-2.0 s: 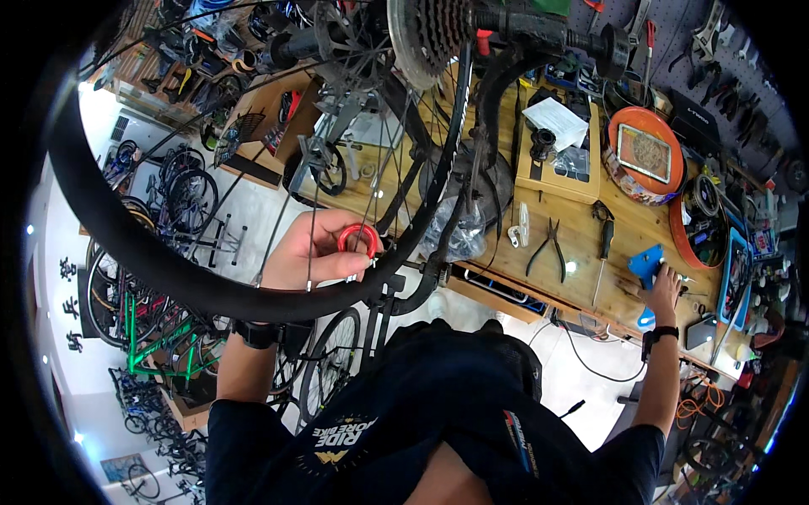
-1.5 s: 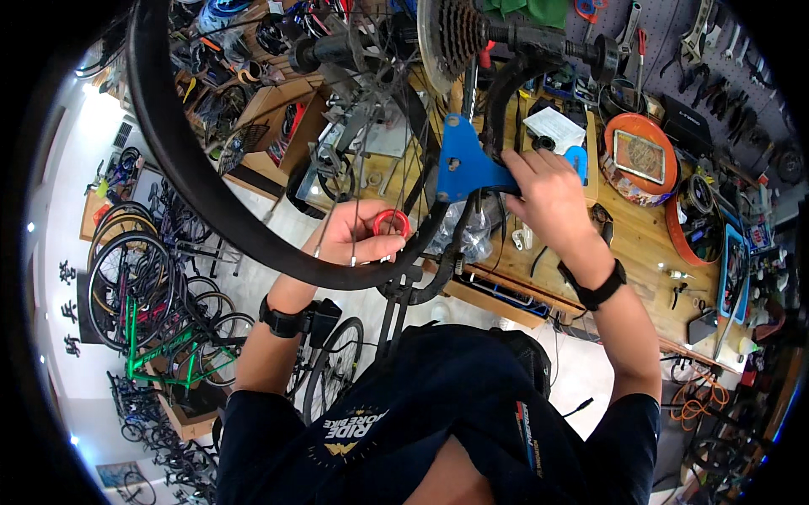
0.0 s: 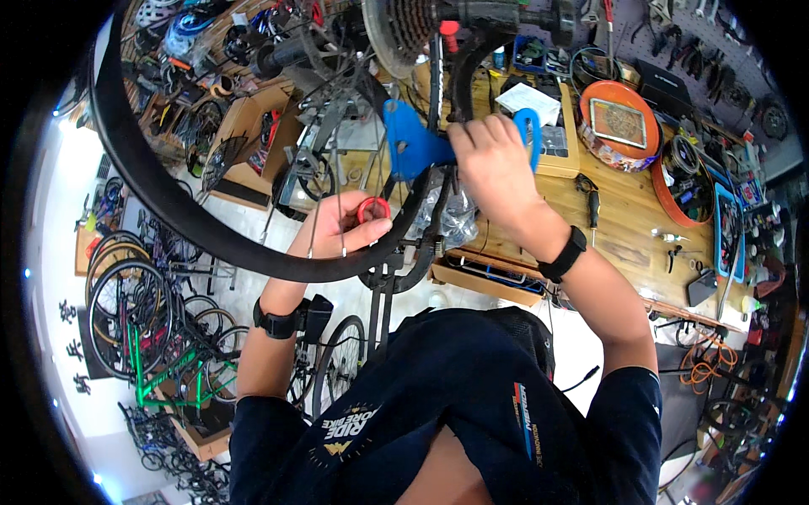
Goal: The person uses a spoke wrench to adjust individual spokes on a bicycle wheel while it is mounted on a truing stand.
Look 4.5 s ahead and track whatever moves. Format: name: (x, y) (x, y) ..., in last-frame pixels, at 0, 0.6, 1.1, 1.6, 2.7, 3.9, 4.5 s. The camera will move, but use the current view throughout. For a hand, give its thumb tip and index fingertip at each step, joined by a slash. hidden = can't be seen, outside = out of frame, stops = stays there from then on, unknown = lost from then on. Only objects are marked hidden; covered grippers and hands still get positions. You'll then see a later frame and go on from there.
red spoke wrench: (373, 212) (381, 209) (387, 203) (397, 199) (393, 176) (400, 190) (400, 196)
blue spoke tension meter: (449, 143) (618, 245) (625, 260) (580, 260) stops
black bicycle wheel: (272, 120) (277, 147) (279, 143) (288, 154) (312, 112) (287, 132) (285, 137)
left hand: (388, 225)/(384, 224) (397, 232)/(384, 225) (406, 221)/(379, 220) (415, 210)/(390, 213) (344, 131)/(392, 140) (346, 140)/(387, 145) (344, 140)/(385, 147)
right hand: (470, 153)/(460, 132) (630, 246)/(647, 233) (625, 261)/(650, 245) (630, 216)/(647, 205) (397, 168)/(393, 165) (385, 209)/(397, 206) (384, 215)/(388, 201)

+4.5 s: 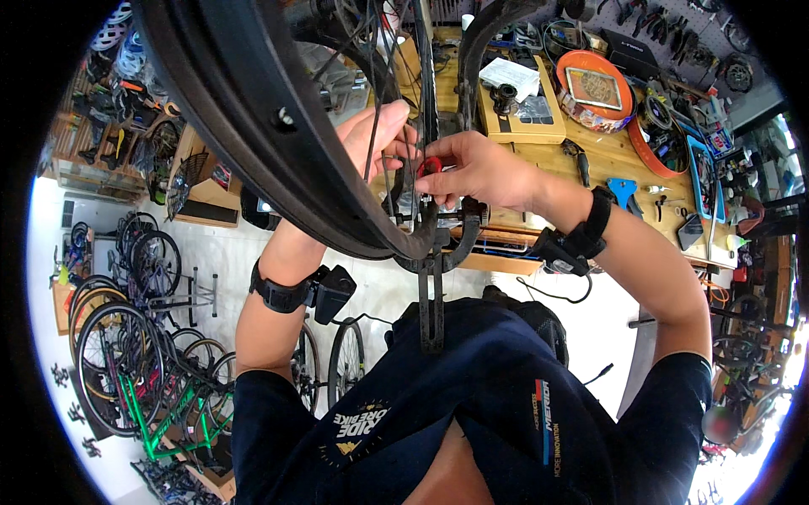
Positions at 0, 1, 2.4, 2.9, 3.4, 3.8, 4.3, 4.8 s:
red spoke wrench: (430, 168) (423, 171) (433, 176) (429, 179) (433, 172) (419, 175) (424, 179) (418, 185)
black bicycle wheel: (297, 107) (296, 90) (290, 103) (296, 111) (302, 110) (301, 106) stops
left hand: (382, 103)/(412, 115) (386, 108)/(412, 114) (393, 118)/(409, 106) (402, 127)/(409, 106) (400, 131)/(408, 105) (403, 129)/(409, 104) (406, 128)/(410, 105) (399, 126)/(406, 106)
right hand: (418, 189)/(412, 176) (418, 186)/(430, 181) (417, 188)/(425, 180) (416, 193)/(429, 176) (417, 180)/(423, 175) (404, 194)/(416, 174) (413, 192)/(410, 185) (414, 193)/(404, 199)

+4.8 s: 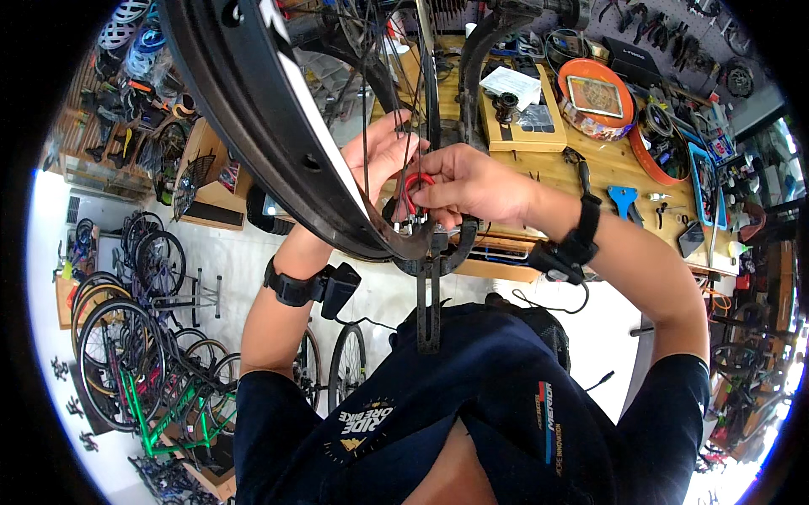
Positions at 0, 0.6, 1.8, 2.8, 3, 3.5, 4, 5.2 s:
red spoke wrench: (418, 192) (418, 187) (407, 194) (421, 180) (423, 183) (452, 145) (439, 188) (427, 177)
left hand: (402, 135)/(409, 116) (445, 197)/(426, 210) (406, 185)/(420, 194) (448, 183)/(414, 197) (437, 194)/(426, 187) (404, 143)/(402, 127) (424, 138)/(428, 131) (420, 135)/(425, 132)
right hand: (415, 199)/(406, 205) (443, 208)/(450, 188) (497, 180)/(501, 175) (492, 185)/(495, 177) (450, 192)/(452, 186) (458, 143)/(450, 139) (449, 184)/(437, 176) (411, 186)/(415, 199)

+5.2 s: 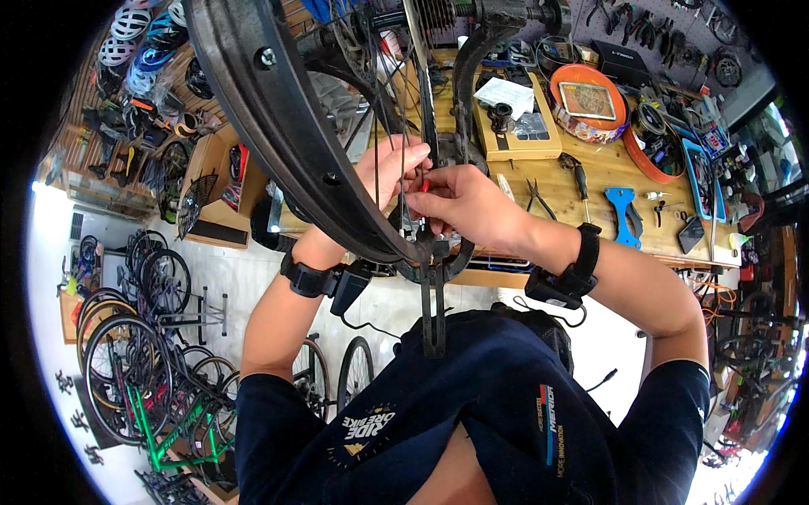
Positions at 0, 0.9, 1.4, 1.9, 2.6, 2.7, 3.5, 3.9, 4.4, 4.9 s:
red spoke wrench: (425, 188) (426, 194) (437, 173) hidden hidden hidden hidden (414, 345) (549, 303) (556, 266)
black bicycle wheel: (316, 114) (310, 123) (309, 123) (309, 125) (310, 115) (310, 115) (310, 115) (310, 115) (310, 121) (296, 126)
left hand: (416, 148)/(421, 145) (413, 159)/(419, 148) (411, 154)/(424, 149) (410, 150)/(424, 147) (422, 229)/(420, 220) (425, 230)/(423, 221) (328, 287)/(333, 280) (389, 355)/(399, 330) (361, 112)/(388, 116) (413, 163)/(413, 144)
right hand: (410, 197)/(415, 209) (412, 196)/(411, 203) (438, 184)/(427, 179) (408, 208)/(405, 207) (524, 268)/(523, 271) (527, 271)/(526, 274) (523, 310)/(524, 303) (415, 360)/(418, 344) (551, 311)/(534, 300) (551, 272)/(537, 257)

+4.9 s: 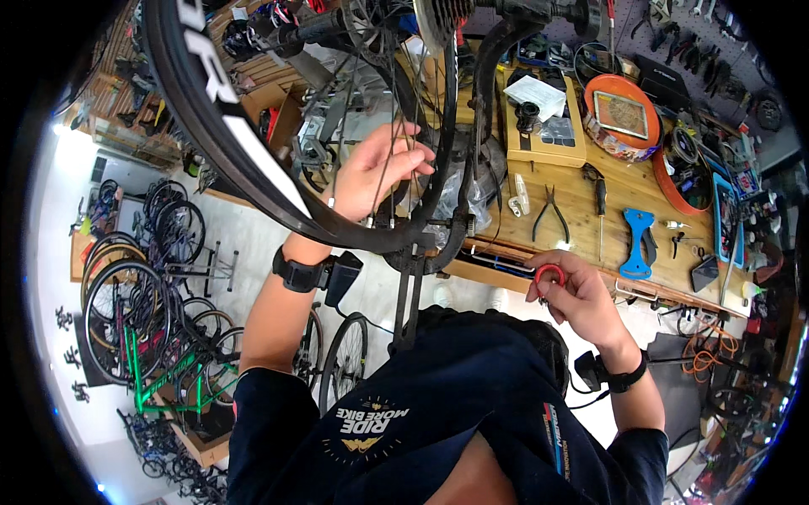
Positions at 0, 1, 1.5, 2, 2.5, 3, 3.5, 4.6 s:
red spoke wrench: (549, 279) (432, 178) (412, 183) (414, 184) (411, 178) (421, 175) (455, 158) (415, 188)
black bicycle wheel: (303, 101) (311, 92) (308, 98) (308, 102) (313, 109) (326, 106) stops
left hand: (413, 150)/(420, 130) (411, 151)/(423, 157) (404, 139)/(412, 126) (402, 135)/(413, 122) (406, 138)/(413, 119) (412, 141)/(416, 120) stops
right hand: (542, 285)/(531, 266) (424, 191)/(426, 182) (412, 195)/(404, 194) (411, 188)/(398, 193) (400, 195)/(418, 192) (407, 191)/(429, 183) (437, 167)/(446, 151) (405, 186)/(403, 185)

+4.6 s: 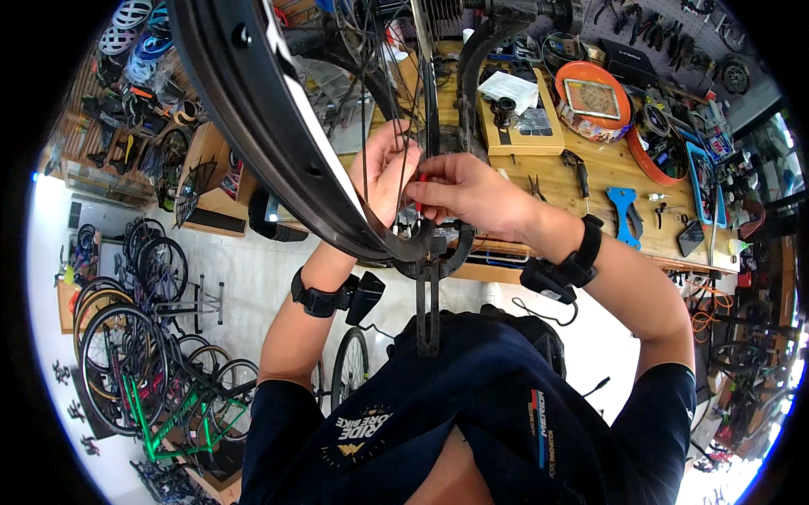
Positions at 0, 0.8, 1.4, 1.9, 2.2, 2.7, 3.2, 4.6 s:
red spoke wrench: (420, 193) (424, 189) (428, 188) (443, 173) (506, 160) (543, 201) (548, 218) hidden
black bicycle wheel: (316, 114) (325, 113) (339, 123) (344, 104) (336, 104) (321, 122) (333, 121) (287, 165)
left hand: (412, 147)/(411, 126) (415, 147)/(415, 126) (420, 151)/(416, 126) (420, 156)/(412, 127) (416, 160)/(402, 130) (352, 131)/(397, 119) (423, 167)/(420, 130) (404, 212)/(390, 186)
right hand: (411, 193)/(406, 192) (411, 206)/(420, 218) (417, 208)/(419, 219) (434, 174)/(425, 179) (494, 162)/(481, 159) (534, 202)/(527, 193) (539, 217)/(533, 210) (573, 234)/(573, 233)

